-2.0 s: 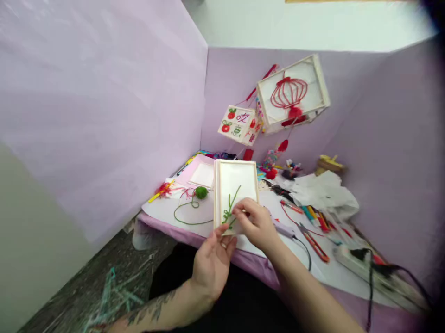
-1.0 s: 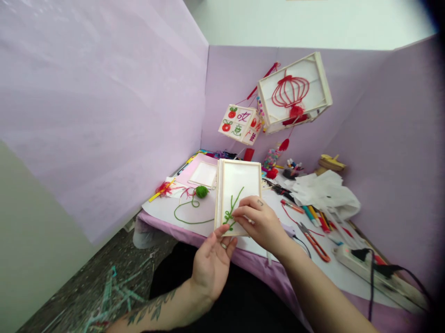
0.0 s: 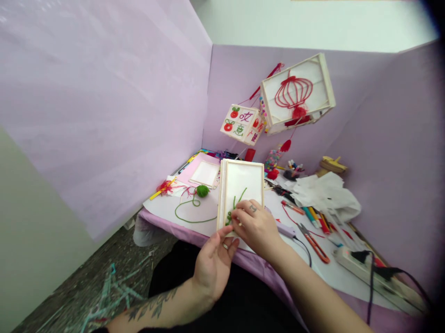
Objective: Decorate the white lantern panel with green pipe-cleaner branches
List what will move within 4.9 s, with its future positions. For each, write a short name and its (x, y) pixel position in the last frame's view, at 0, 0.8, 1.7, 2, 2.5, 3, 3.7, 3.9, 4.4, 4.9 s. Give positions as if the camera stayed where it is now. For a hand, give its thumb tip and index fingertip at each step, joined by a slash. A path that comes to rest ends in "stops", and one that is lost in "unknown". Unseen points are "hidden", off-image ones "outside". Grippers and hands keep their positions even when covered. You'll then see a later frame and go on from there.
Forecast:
white triangular wood-framed lantern: (241, 192) (237, 192) (236, 193) (234, 192) (234, 193) (236, 194) (244, 188) (260, 153) (246, 172) (244, 178)
short green yarn branch piece: (234, 223) (232, 222) (230, 223) (230, 223) (231, 220) (231, 219) (235, 211) (248, 173) (237, 188) (233, 195)
left hand: (219, 231)/(228, 228) (214, 226)/(224, 222) (212, 226)/(223, 221) (211, 226)/(222, 223) (204, 226)/(222, 224) (204, 225)/(223, 224) (210, 224)/(221, 235) (208, 218)/(217, 224) (213, 219)/(213, 224) (234, 233)/(232, 214)
right hand: (234, 215)/(232, 219) (240, 216)/(233, 215) (244, 227)/(236, 216) (240, 227)/(231, 217) (244, 227)/(236, 215) (256, 227)/(255, 222) (247, 155)/(247, 157) (271, 128)/(273, 129) (256, 151)/(257, 154) (258, 223)/(250, 225)

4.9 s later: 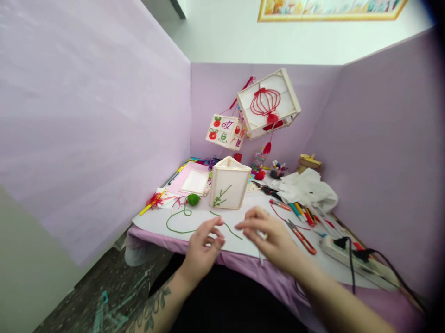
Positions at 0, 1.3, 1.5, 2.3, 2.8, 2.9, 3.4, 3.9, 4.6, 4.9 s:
left hand: (223, 239)/(220, 221) (236, 252)/(239, 258) (238, 252)/(240, 257) (227, 250)/(228, 255) (218, 238)/(220, 246) (212, 235)/(211, 242) (191, 250)/(188, 256) (240, 270)/(238, 276) (234, 254)/(241, 243) (230, 257)/(240, 256)
right hand: (243, 226)/(236, 229) (250, 252)/(240, 256) (251, 253)/(239, 257) (246, 266)/(230, 255) (249, 258)/(236, 248) (250, 256)/(238, 244) (250, 255)/(238, 242) (254, 272)/(237, 270) (257, 267)/(241, 255) (253, 277)/(235, 258)

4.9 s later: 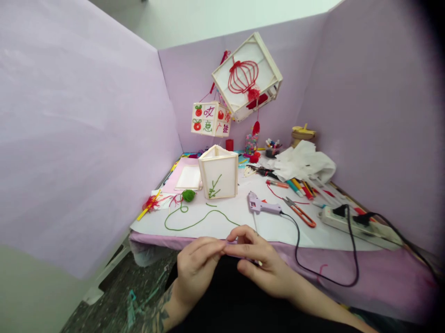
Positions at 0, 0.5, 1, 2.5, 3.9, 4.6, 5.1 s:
orange thread snips: (300, 213) (300, 213) (300, 213) hidden hidden (295, 206) (290, 203)
left hand: (219, 249)/(227, 246) (219, 251)/(219, 255) (207, 238)/(209, 254) (166, 240)/(167, 234) (221, 221)/(227, 219) (224, 215)/(227, 218) (215, 213)/(219, 207)
right hand: (240, 266)/(221, 249) (244, 275)/(223, 256) (242, 262)/(225, 247) (266, 176)/(265, 170) (274, 212)/(267, 208) (294, 210)/(297, 205) (296, 205)/(297, 207)

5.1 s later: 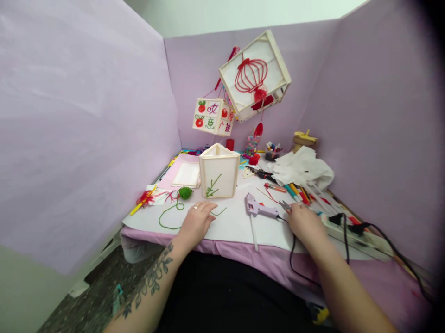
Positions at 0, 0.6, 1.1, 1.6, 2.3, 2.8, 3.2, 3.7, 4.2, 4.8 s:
long green yarn strand: (175, 228) (173, 229) (179, 229) (180, 230) (176, 232) (176, 232) (175, 233) (175, 233) (175, 233) (185, 228)
orange thread snips: (288, 209) (288, 210) (288, 210) (268, 214) (224, 221) (225, 222) (228, 220) (226, 220) (262, 210) (290, 206)
left hand: (212, 214)/(217, 208) (210, 219)/(212, 209) (223, 217)/(226, 221) (221, 210)/(224, 211) (216, 213)/(218, 214) (217, 213)/(219, 215) (219, 213)/(220, 215) (219, 214)/(220, 218) (216, 209)/(220, 207) (230, 200)/(228, 202)
right hand: (293, 211)/(294, 213) (274, 210)/(256, 195) (289, 212)/(290, 211) (271, 218)/(265, 218) (225, 220)/(222, 227) (225, 219)/(223, 228) (228, 217)/(225, 226) (227, 218)/(224, 228) (261, 209)/(256, 210) (284, 207)/(281, 200)

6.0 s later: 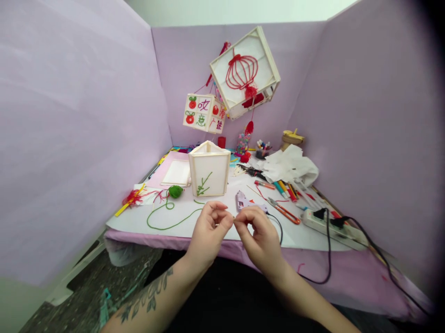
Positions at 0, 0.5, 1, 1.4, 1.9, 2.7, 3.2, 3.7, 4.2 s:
small green yarn snippet: (234, 219) (233, 224) (233, 222) (233, 220) (232, 223) (235, 221) (234, 223) (234, 223) (221, 212)
left hand: (234, 215)/(224, 210) (231, 222)/(227, 218) (230, 223)/(233, 222) (229, 227)/(235, 221) (228, 226)/(232, 225) (231, 227)/(234, 225) (231, 228)/(235, 225) (230, 227)/(234, 227) (216, 215)/(220, 217)
right hand: (239, 220)/(238, 226) (235, 225)/(237, 228) (235, 223)/(239, 224) (234, 222)/(238, 224) (235, 223)/(238, 221) (238, 220)/(240, 226) (237, 220)/(239, 226) (236, 221)/(238, 227) (269, 202)/(266, 202)

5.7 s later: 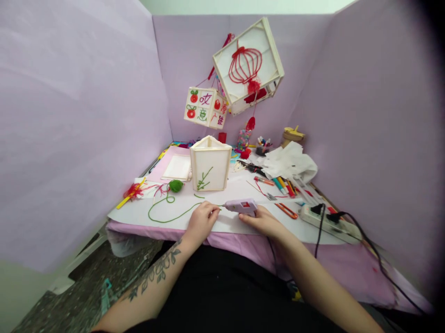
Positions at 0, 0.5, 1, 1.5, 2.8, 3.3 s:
lilac hot glue gun: (243, 208) (242, 208) (242, 208) (241, 209) (242, 209) (249, 201)
right hand: (238, 215)/(236, 211) (238, 216)/(235, 214) (238, 216)/(235, 213) (237, 216)/(234, 212) (238, 216)/(236, 213) (246, 203)/(242, 209)

